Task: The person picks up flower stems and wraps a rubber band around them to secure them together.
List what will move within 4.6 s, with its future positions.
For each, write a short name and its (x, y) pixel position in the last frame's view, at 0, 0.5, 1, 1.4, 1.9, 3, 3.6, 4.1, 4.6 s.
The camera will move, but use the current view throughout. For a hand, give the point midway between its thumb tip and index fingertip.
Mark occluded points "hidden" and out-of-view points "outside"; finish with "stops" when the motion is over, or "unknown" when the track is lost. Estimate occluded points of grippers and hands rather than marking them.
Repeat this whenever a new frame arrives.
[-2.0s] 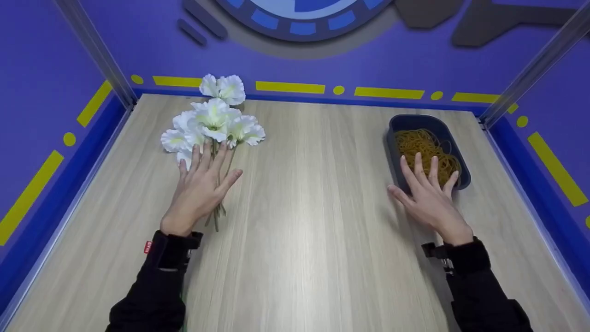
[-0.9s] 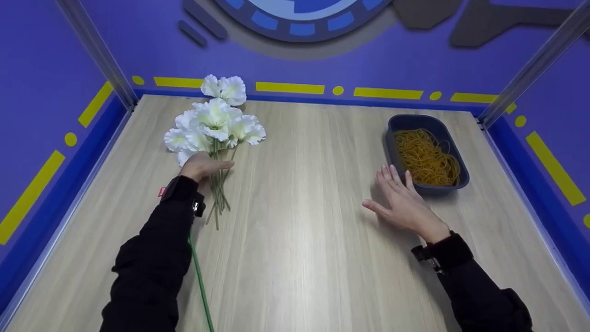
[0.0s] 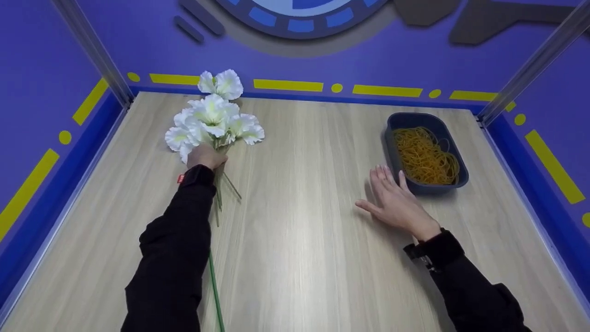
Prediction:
bunch of white flowers: (216, 135) (218, 135) (229, 140) (236, 132) (236, 133) (243, 158) (239, 166) (233, 169) (221, 167)
left hand: (222, 163) (231, 170) (249, 165) (250, 151) (262, 151) (283, 167) (274, 165) (267, 164) (257, 162)
right hand: (368, 190) (364, 190) (357, 194) (351, 193) (325, 194) (316, 202) (319, 204) (324, 200) (333, 200)

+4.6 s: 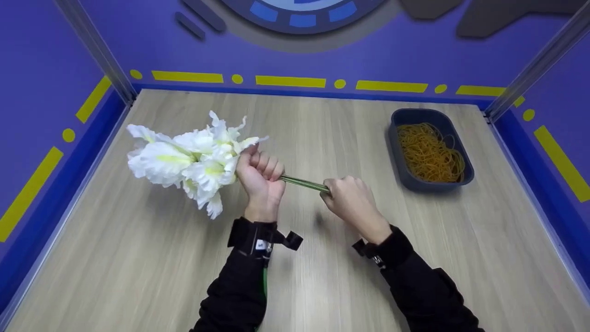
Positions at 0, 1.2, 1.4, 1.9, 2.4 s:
bunch of white flowers: (221, 165) (195, 160) stops
left hand: (257, 160) (232, 152) stops
right hand: (334, 198) (432, 179) (432, 180) (431, 180) (432, 169)

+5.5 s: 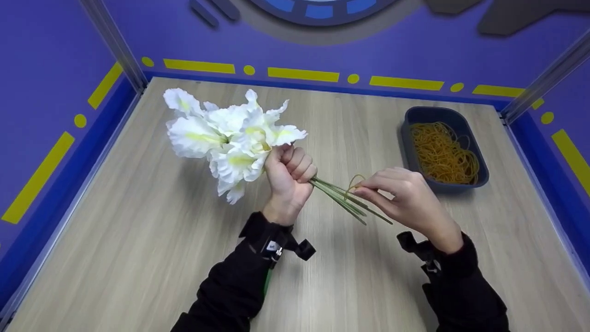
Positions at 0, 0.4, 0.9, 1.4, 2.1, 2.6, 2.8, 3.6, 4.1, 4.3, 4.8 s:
bunch of white flowers: (254, 148) (259, 147) (256, 146) (235, 146) (230, 144) (269, 141) (277, 143) (215, 148) (244, 140) (253, 138) (267, 142)
yellow rubber band: (353, 187) (353, 185) (355, 186) (331, 193) (330, 202) (347, 205) (348, 207) (312, 191) (336, 195) (338, 194) (343, 204)
left hand: (291, 159) (295, 160) (292, 160) (273, 154) (272, 158) (302, 168) (308, 174) (257, 156) (280, 154) (285, 156) (300, 165)
right hand: (359, 197) (362, 187) (366, 176) (331, 207) (339, 225) (363, 185) (352, 182) (307, 228) (353, 199) (359, 190) (351, 180)

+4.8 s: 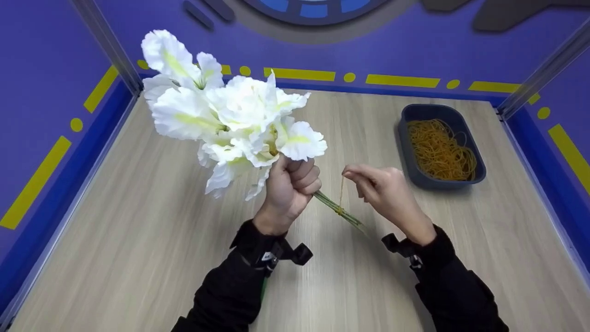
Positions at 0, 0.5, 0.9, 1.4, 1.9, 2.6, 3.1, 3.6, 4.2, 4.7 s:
bunch of white flowers: (264, 143) (244, 145) (210, 155) (204, 155) (233, 147) (237, 149) (208, 157) (191, 159) (202, 169) (201, 171)
yellow rubber band: (341, 203) (329, 204) (314, 191) (317, 187) (332, 202) (334, 207) (319, 195) (310, 187) (318, 191) (320, 189)
left hand: (297, 166) (284, 165) (252, 162) (249, 164) (271, 164) (273, 170) (251, 167) (234, 165) (244, 169) (245, 171)
right hand: (349, 179) (317, 211) (305, 224) (325, 219) (354, 201) (334, 196) (316, 215) (328, 218) (330, 224) (334, 217)

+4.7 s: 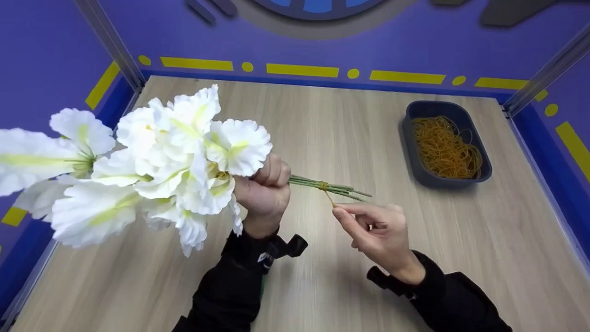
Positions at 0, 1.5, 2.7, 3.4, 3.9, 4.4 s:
bunch of white flowers: (205, 170) (209, 162) (220, 153) (239, 143) (265, 143) (243, 145)
yellow rubber band: (324, 188) (337, 192) (338, 200) (341, 206) (349, 223) (338, 214)
left hand: (249, 171) (257, 170) (262, 162) (274, 159) (296, 167) (279, 162)
right hand: (339, 217) (380, 206) (379, 211) (372, 211) (356, 219) (354, 215)

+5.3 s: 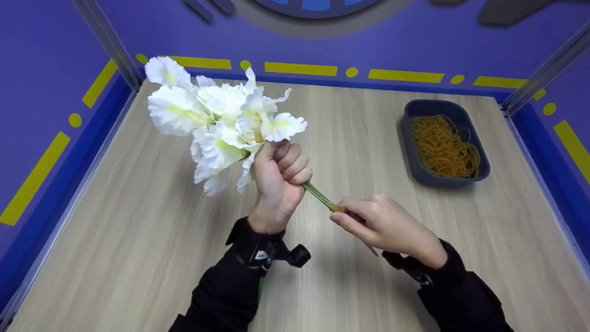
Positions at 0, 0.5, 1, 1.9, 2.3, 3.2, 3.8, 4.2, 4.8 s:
bunch of white flowers: (250, 138) (247, 137) (256, 130) (273, 123) (307, 101) (337, 102) (347, 115) (339, 128) (334, 133)
left hand: (284, 155) (284, 155) (288, 147) (309, 147) (337, 141) (348, 158) (348, 156) (341, 162) (336, 165)
right hand: (342, 225) (344, 222) (341, 220) (338, 219) (342, 207) (341, 199) (347, 186) (342, 191) (338, 195)

